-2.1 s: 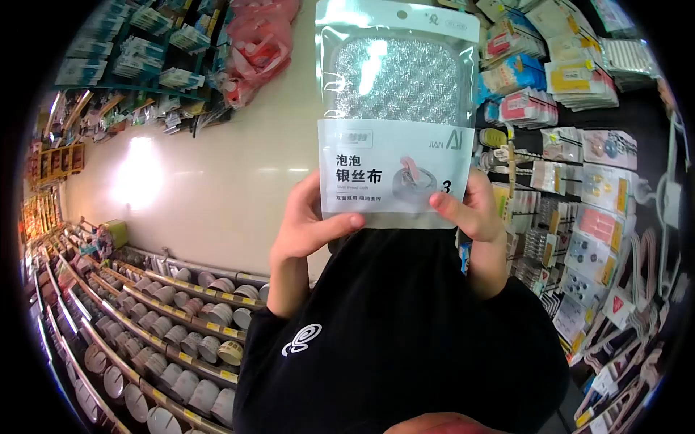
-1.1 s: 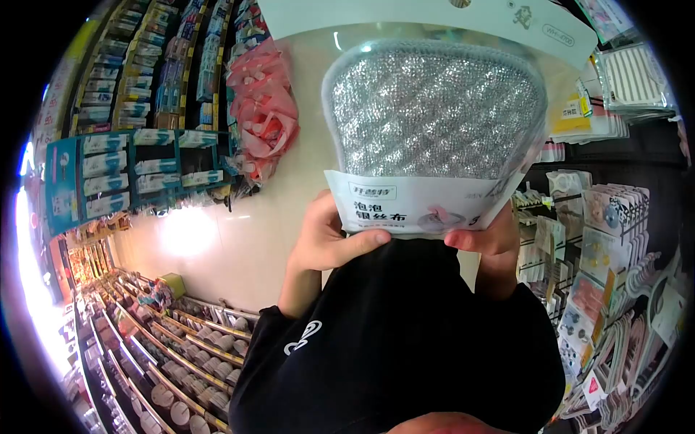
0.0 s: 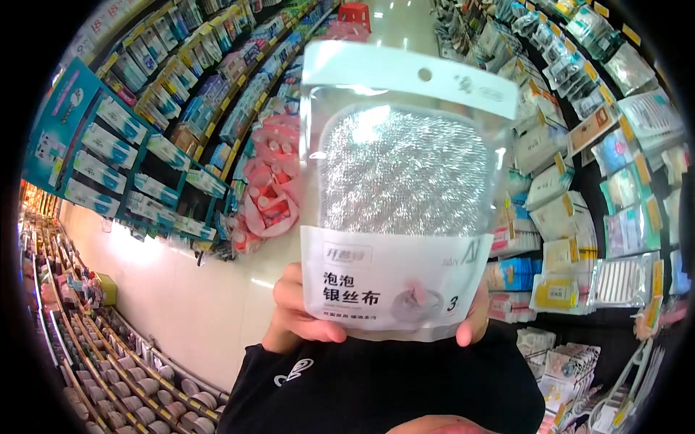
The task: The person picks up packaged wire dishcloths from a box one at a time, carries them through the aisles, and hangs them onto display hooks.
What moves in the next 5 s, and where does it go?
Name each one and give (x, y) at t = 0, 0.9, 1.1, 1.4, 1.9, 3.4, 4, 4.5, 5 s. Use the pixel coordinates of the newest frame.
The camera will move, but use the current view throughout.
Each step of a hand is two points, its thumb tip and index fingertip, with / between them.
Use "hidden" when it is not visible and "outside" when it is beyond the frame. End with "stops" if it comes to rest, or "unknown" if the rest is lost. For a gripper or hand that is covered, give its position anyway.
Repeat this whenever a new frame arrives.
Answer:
packaged silver wire dishcloth: (400, 201) (467, 98) (493, 96) (502, 91) (468, 56) (439, 11) (474, 18) (465, 7) outside
left hand: (339, 336)/(341, 310) (465, 133)/(466, 126) (493, 129)/(491, 122) (503, 115)/(498, 109) (452, 64)/(453, 62) (430, 15)/(430, 14) (460, 16)/(461, 16) outside/(452, 1) outside
right hand: (458, 349)/(419, 290) (501, 162)/(491, 136) (526, 149)/(517, 129) (530, 137)/(523, 116) (485, 75)/(482, 70) (450, 21)/(449, 20) (482, 23)/(479, 23) (469, 7)/(468, 6) outside

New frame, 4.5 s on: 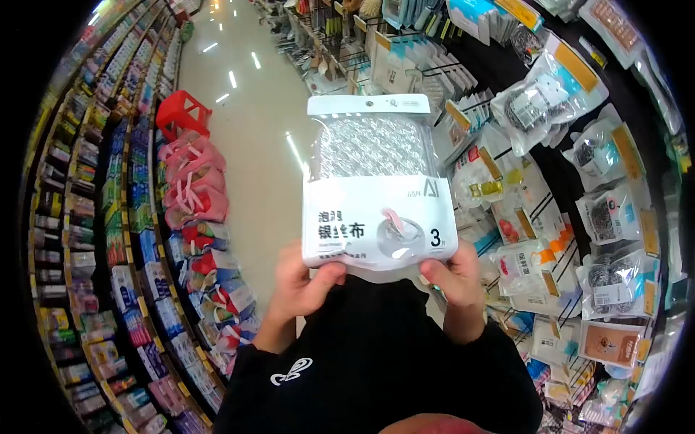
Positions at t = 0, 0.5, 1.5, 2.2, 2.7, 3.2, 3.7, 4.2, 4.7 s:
packaged silver wire dishcloth: (376, 177) (270, 91) (370, 94) (410, 93) (401, 88) (404, 83) (411, 82) (430, 80) (430, 80)
left hand: (342, 264)/(345, 258) (257, 169)/(258, 147) (332, 128)/(339, 122) (363, 118)/(370, 115) (354, 113)/(361, 113) (360, 107)/(365, 108) (368, 103)/(375, 104) (385, 104)/(393, 96) (362, 97)/(374, 104)
right hand: (424, 270)/(413, 248) (307, 163)/(303, 160) (372, 131)/(369, 145) (396, 129)/(394, 141) (384, 123)/(382, 132) (388, 117)/(385, 127) (398, 114)/(393, 127) (412, 115)/(418, 124) (379, 113)/(383, 119)

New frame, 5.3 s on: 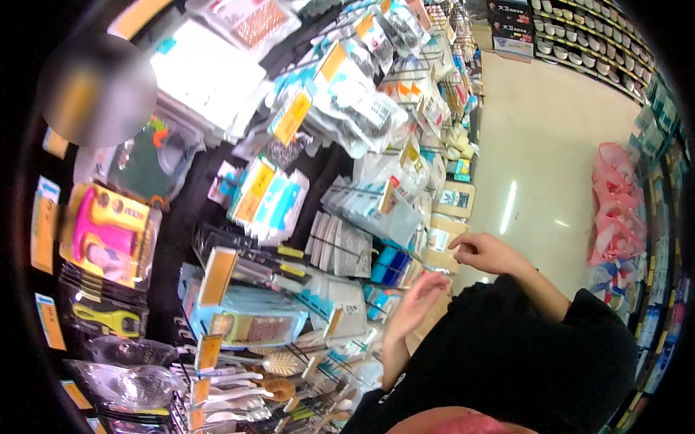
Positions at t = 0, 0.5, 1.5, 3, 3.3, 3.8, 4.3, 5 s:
left hand: (438, 291)/(440, 273) (520, 222)/(521, 214) (593, 144)/(594, 144) (556, 39)/(556, 40) (561, 34)/(561, 35) (528, 16)/(527, 17) (508, 8)/(509, 9) (519, 3)/(520, 5)
right hand: (459, 257)/(455, 251) (537, 192)/(533, 190) (605, 146)/(601, 143) (570, 37)/(566, 34) (573, 34)/(571, 34) (536, 12)/(534, 10) (512, 1)/outside outside

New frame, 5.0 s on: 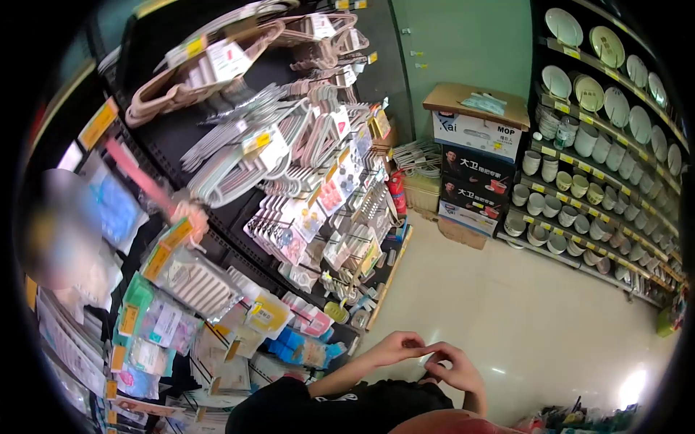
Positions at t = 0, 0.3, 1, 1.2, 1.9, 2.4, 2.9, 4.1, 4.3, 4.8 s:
left hand: (423, 352)/(424, 349) (479, 318)/(479, 315) (459, 212)/(459, 214) (444, 195)/(445, 198) (468, 167)/(468, 171) (485, 145)/(485, 149) (475, 101)/(475, 102) stops
right hand: (428, 367)/(426, 354) (492, 321)/(489, 310) (466, 202)/(462, 199) (455, 180)/(451, 176) (488, 146)/(485, 143) (517, 137)/(515, 137) (502, 111)/(502, 111) (500, 108)/(502, 109) stops

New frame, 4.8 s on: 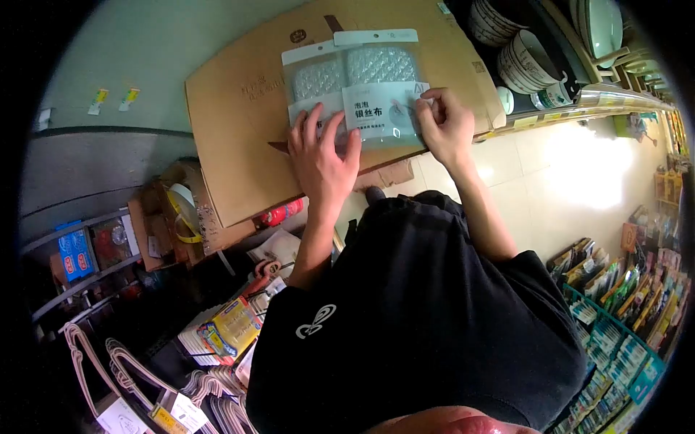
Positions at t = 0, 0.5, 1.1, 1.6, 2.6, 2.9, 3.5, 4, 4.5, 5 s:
packaged silver wire dishcloth: (382, 87) (385, 87) (407, 93) (388, 95) (386, 97) (390, 97) (439, 147) (519, 320) (476, 407) (486, 423)
left hand: (354, 132)/(341, 117) (357, 134)/(346, 117) (360, 143)/(357, 123) (347, 146)/(343, 131) (341, 154)/(333, 137) (342, 155)/(333, 138) (382, 189)/(380, 168) (496, 316)/(507, 298) (479, 389)/(487, 387) (503, 407)/(504, 409)
right hand: (422, 103)/(429, 102) (428, 103)/(434, 102) (448, 120)/(453, 105) (437, 102)/(459, 74) (424, 87)/(438, 67) (424, 88)/(439, 68) (489, 156)/(500, 141) (526, 346)/(527, 344) (470, 424)/(470, 422) (484, 428)/(482, 426)

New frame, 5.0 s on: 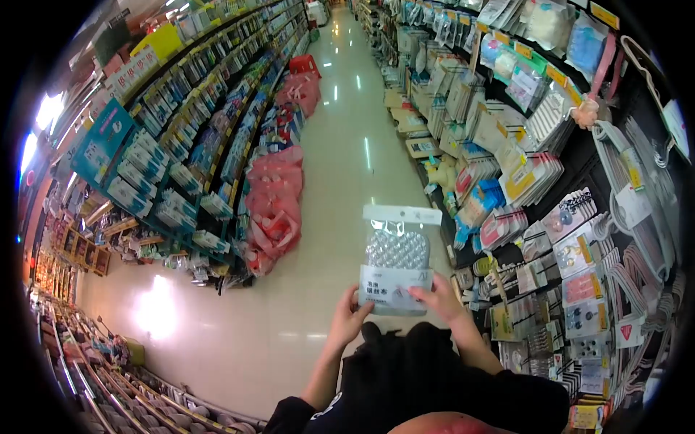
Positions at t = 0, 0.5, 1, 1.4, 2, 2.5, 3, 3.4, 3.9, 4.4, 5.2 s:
packaged silver wire dishcloth: (396, 261) (334, 256) (312, 250) (304, 242) (323, 212) (309, 165) (304, 128) (311, 121) (331, 115) (317, 112) (326, 90)
left hand: (372, 304)/(366, 287) (322, 298)/(319, 285) (303, 290)/(301, 277) (297, 279)/(295, 268) (305, 241)/(306, 232) (293, 181)/(294, 180) (288, 141)/(289, 140) (294, 135)/(295, 134) (310, 125)/(314, 124) (302, 127)/(303, 126) (310, 100)/(314, 101)
right hand: (413, 289)/(410, 275) (350, 278)/(349, 266) (330, 268)/(329, 256) (320, 252)/(321, 245) (333, 220)/(337, 215) (325, 158)/(323, 166) (317, 124)/(316, 132) (321, 118)/(320, 124) (338, 117)/(339, 121) (318, 108)/(322, 112) (325, 87)/(331, 90)

